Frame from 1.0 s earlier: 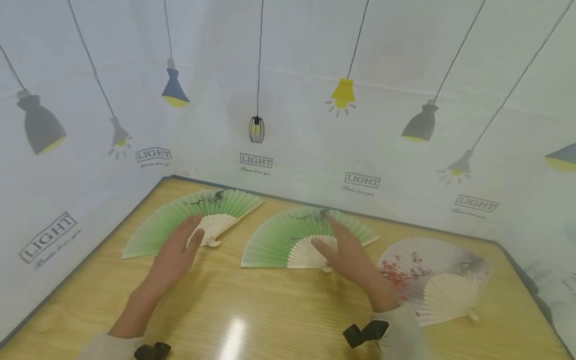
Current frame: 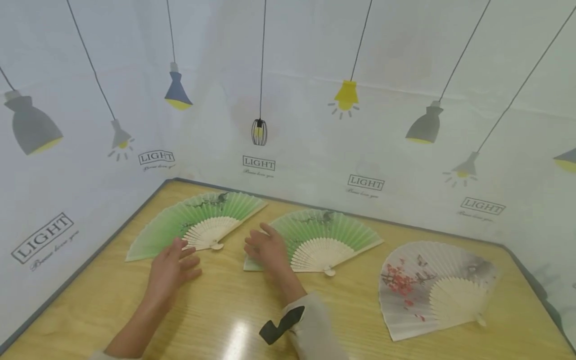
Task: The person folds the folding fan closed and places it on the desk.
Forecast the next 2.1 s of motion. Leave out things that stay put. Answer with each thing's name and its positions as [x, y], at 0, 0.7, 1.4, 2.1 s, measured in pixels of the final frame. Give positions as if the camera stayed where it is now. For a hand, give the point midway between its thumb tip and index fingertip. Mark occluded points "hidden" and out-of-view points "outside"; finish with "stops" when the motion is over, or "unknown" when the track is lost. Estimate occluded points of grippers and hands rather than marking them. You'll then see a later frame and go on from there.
left hand: [187, 235] [186, 240] [192, 246] [190, 235]
right hand: [260, 226] [248, 226] [241, 220] [235, 221]

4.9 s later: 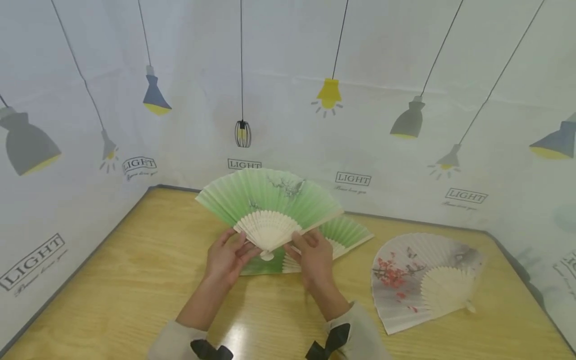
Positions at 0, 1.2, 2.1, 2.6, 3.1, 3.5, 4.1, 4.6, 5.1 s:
green folding fan: [268, 208] [270, 214] [270, 215] [272, 217] [273, 218] [273, 219] [273, 221] stops
left hand: [248, 226] [252, 229] [255, 230] [256, 231] [259, 232] [259, 232] [262, 233] [264, 235] [266, 236]
right hand: [296, 224] [292, 229] [290, 229] [291, 229] [289, 229] [289, 229] [288, 229] stops

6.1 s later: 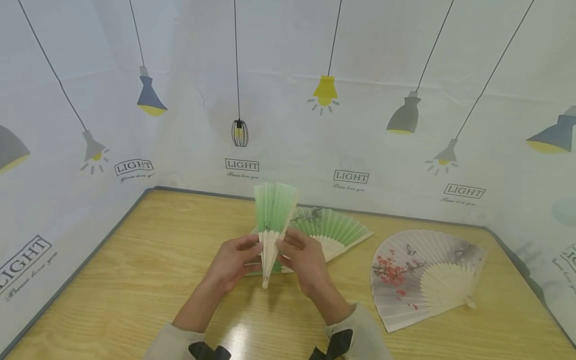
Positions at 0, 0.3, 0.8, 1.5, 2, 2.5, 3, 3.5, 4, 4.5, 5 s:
green folding fan: [272, 227] [272, 227] [272, 228] [272, 230] [272, 231] [271, 232] [271, 234] [264, 234] [214, 235] [201, 244] [201, 248]
left hand: [268, 238] [267, 238] [268, 238] [268, 237] [270, 237] [271, 238] [270, 239] [264, 236] [217, 233] [204, 242] [200, 245]
right hand: [280, 231] [281, 231] [279, 231] [278, 232] [275, 233] [276, 233] [276, 233] [272, 232] [228, 232] [206, 242] [206, 243]

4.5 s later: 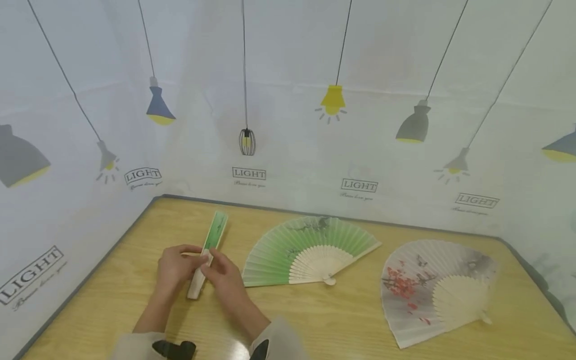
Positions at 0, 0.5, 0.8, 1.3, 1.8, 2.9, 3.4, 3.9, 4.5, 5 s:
green folding fan: [314, 244] [314, 244] [314, 244] [314, 244] [314, 244] [314, 244] [318, 247] [324, 233] [315, 206] [321, 213]
left hand: [211, 250] [207, 254] [205, 248] [205, 247] [201, 246] [299, 269] [312, 283] [301, 259] [286, 233] [287, 233]
right hand: [213, 251] [212, 252] [215, 251] [215, 252] [217, 253] [357, 253] [353, 257] [347, 246] [343, 238] [346, 238]

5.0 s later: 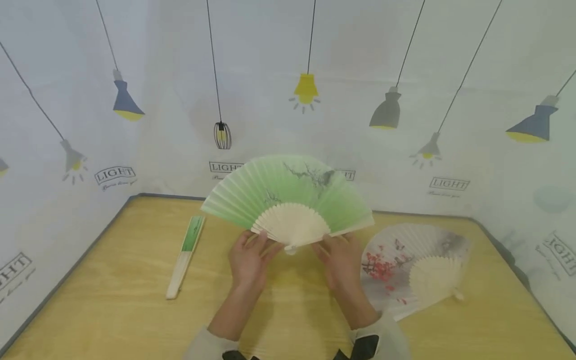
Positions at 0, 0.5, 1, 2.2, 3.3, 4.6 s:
green folding fan: [290, 201] [290, 203] [291, 206] [292, 214] [294, 218] [296, 225]
left hand: [266, 225] [268, 226] [270, 226] [276, 229] [278, 232] [283, 235]
right hand: [324, 228] [326, 224] [323, 223] [316, 225] [314, 227] [308, 229]

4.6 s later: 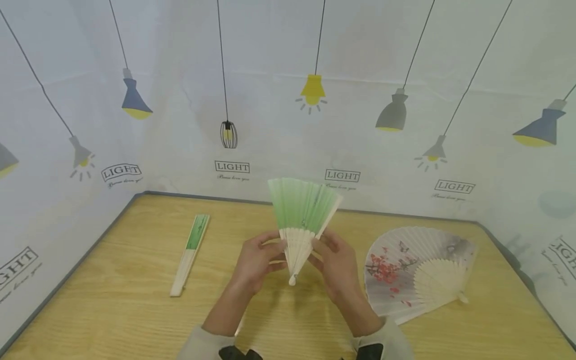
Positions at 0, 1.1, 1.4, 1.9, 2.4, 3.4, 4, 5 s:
green folding fan: [301, 225] [299, 230] [299, 232] [299, 232] [298, 233] [298, 236] stops
right hand: [313, 229] [307, 230] [306, 231] stops

